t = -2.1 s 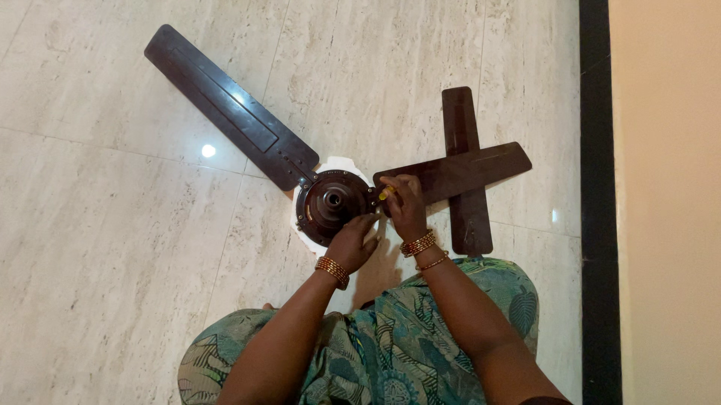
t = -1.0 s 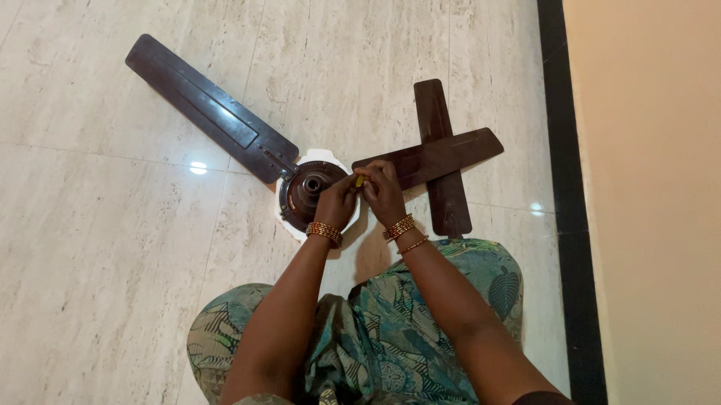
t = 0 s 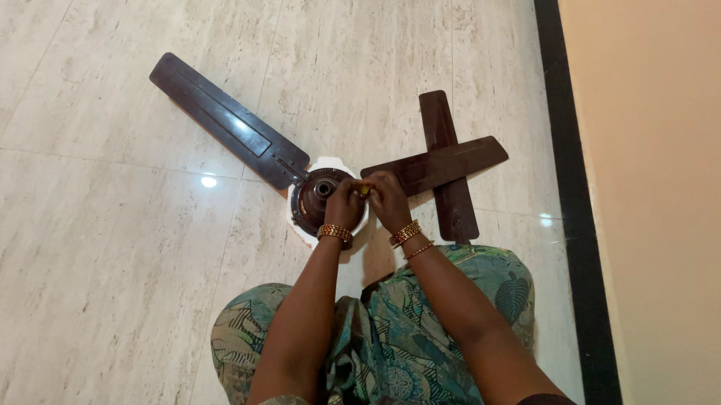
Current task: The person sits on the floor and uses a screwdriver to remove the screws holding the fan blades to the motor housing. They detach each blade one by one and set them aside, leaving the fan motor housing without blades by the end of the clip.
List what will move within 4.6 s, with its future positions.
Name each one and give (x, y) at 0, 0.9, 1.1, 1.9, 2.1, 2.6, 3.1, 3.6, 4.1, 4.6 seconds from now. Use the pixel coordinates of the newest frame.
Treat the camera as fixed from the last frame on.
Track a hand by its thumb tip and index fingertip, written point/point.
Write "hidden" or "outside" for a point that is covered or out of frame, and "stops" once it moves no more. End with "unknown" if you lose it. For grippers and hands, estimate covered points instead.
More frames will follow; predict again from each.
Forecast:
yellow-handled screwdriver: (364, 190) (360, 189) (360, 187) (358, 187) (358, 187) (358, 190) (361, 186) (361, 187) (367, 171) (366, 178)
left hand: (355, 190)/(359, 183) (359, 196)/(356, 185) (360, 198)/(357, 186) (358, 196)/(353, 183) (357, 196)/(354, 185) (358, 197)/(355, 185) (359, 196)/(355, 183) (360, 197)/(356, 188) (337, 179)/(338, 166) (339, 180)/(340, 168)
right hand: (372, 193)/(366, 180) (364, 191)/(358, 180) (356, 190)/(360, 177) (359, 190)/(356, 177) (361, 192)/(355, 177) (362, 193)/(354, 180) (364, 189)/(358, 176) (356, 192)/(358, 178) (375, 170)/(377, 160) (369, 175)/(371, 164)

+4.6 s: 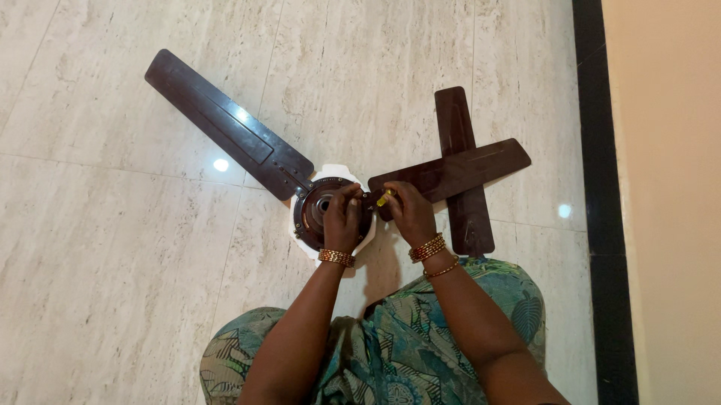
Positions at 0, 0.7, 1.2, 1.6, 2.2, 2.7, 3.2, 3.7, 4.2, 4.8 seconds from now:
left hand: (354, 200)/(356, 186) (352, 199)/(354, 185) (352, 199)/(354, 185) (353, 200)/(355, 186) (361, 203)/(363, 184) (362, 205)/(365, 185) (364, 206)/(366, 185) (366, 206)/(367, 186) (369, 208)/(368, 186) (371, 209)/(370, 187)
right hand: (387, 196)/(389, 184) (384, 194)/(383, 182) (378, 196)/(374, 180) (375, 197)/(368, 183) (373, 198)/(372, 188) (377, 194)/(378, 185) stops

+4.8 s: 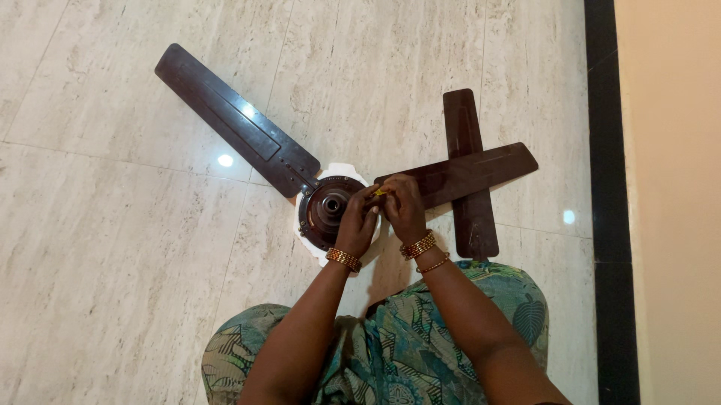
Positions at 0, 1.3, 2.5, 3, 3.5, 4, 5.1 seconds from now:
left hand: (376, 208)/(375, 186) (370, 201)/(371, 182) (373, 203)/(375, 184) (374, 204)/(375, 184) (374, 204)/(376, 185) (374, 203)/(375, 184) (368, 209)/(365, 200)

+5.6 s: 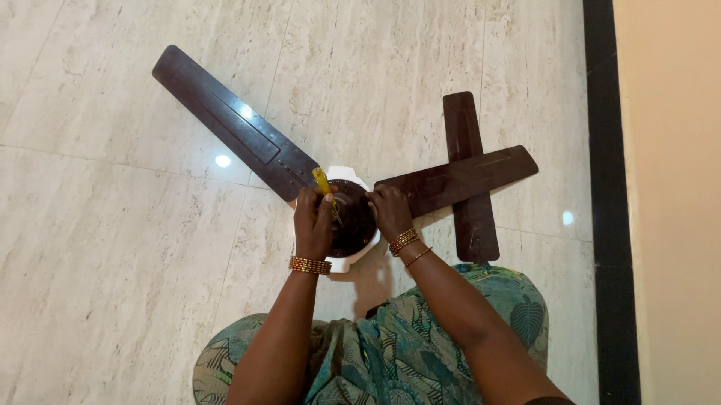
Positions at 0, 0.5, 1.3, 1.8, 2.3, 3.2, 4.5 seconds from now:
yellow-handled screwdriver: (324, 186) (316, 185) (262, 175) (268, 175) (273, 177) stops
dark brown fan blade: (456, 181) (457, 180) (459, 182) (459, 182) (459, 182) (456, 185) (482, 163)
left hand: (329, 196)/(333, 191) (320, 191)/(321, 189) (267, 180)/(274, 174) (274, 181)/(282, 173) (278, 181)/(286, 174) stops
right hand: (370, 204)/(369, 195) (379, 195)/(378, 192) (386, 210)/(384, 203) (346, 262)/(346, 259) (347, 264)/(342, 256) (395, 224)/(404, 214) (515, 201)/(506, 187)

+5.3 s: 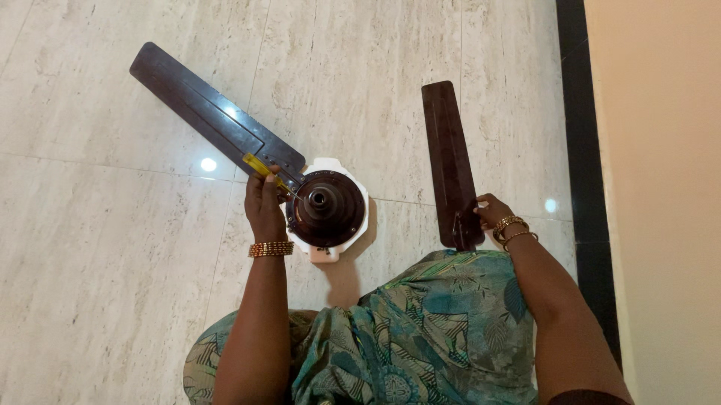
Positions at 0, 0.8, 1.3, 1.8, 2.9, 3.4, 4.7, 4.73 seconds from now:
yellow-handled screwdriver: (265, 171) (266, 169) (266, 172) (259, 182) (269, 208) (256, 194) (251, 221) (251, 220)
dark brown fan blade: (453, 163) (452, 161) (445, 141) (440, 121) (469, 146) stops
dark brown fan blade: (217, 116) (217, 116) (217, 116) (217, 116) (248, 104) (342, 87) (373, 103) (375, 103)
dark brown fan blade: (440, 186) (441, 166) (441, 156) (439, 131) (450, 166) stops
left hand: (269, 177)/(276, 170) (270, 174)/(278, 168) (271, 177)/(278, 172) (257, 186)/(270, 186) (275, 213)/(282, 213) (265, 199)/(270, 197) (261, 225)/(270, 220) (261, 224)/(269, 219)
right hand: (473, 210)/(477, 199) (470, 260)/(463, 232) (467, 235)/(460, 213) (439, 208)/(436, 192) (366, 209)/(368, 187) (373, 246)/(372, 222) (367, 207)/(371, 183) (368, 207)/(372, 184)

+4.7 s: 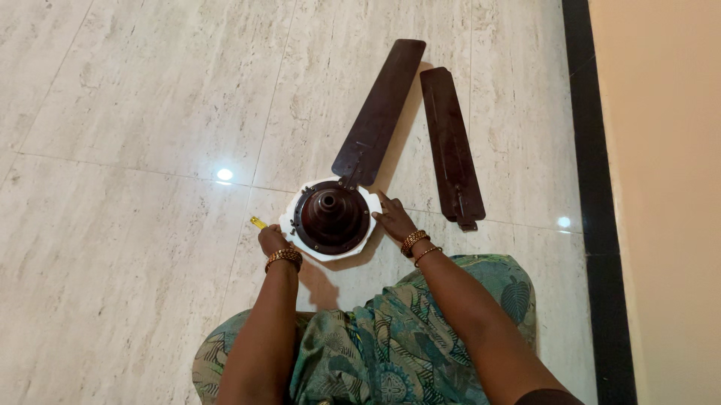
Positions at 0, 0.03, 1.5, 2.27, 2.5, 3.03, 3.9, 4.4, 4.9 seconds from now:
yellow-handled screwdriver: (260, 224) (260, 223) (262, 196) (374, 218) (380, 210) (381, 196) (376, 199) (379, 194) (373, 194)
dark brown fan blade: (381, 113) (383, 112) (435, 145) stops
left hand: (270, 228)/(278, 223) (269, 227)/(278, 222) (264, 200)/(272, 196) (372, 226)/(366, 213) (376, 223)/(368, 214) (390, 256)/(385, 229) stops
right hand: (373, 213)/(378, 190) (373, 213)/(378, 191) (377, 222)/(386, 208) (369, 219)/(369, 202) (374, 219)/(373, 198) (385, 194)/(383, 179) (376, 200)/(372, 188) (381, 196)/(374, 181) (373, 198)/(367, 181)

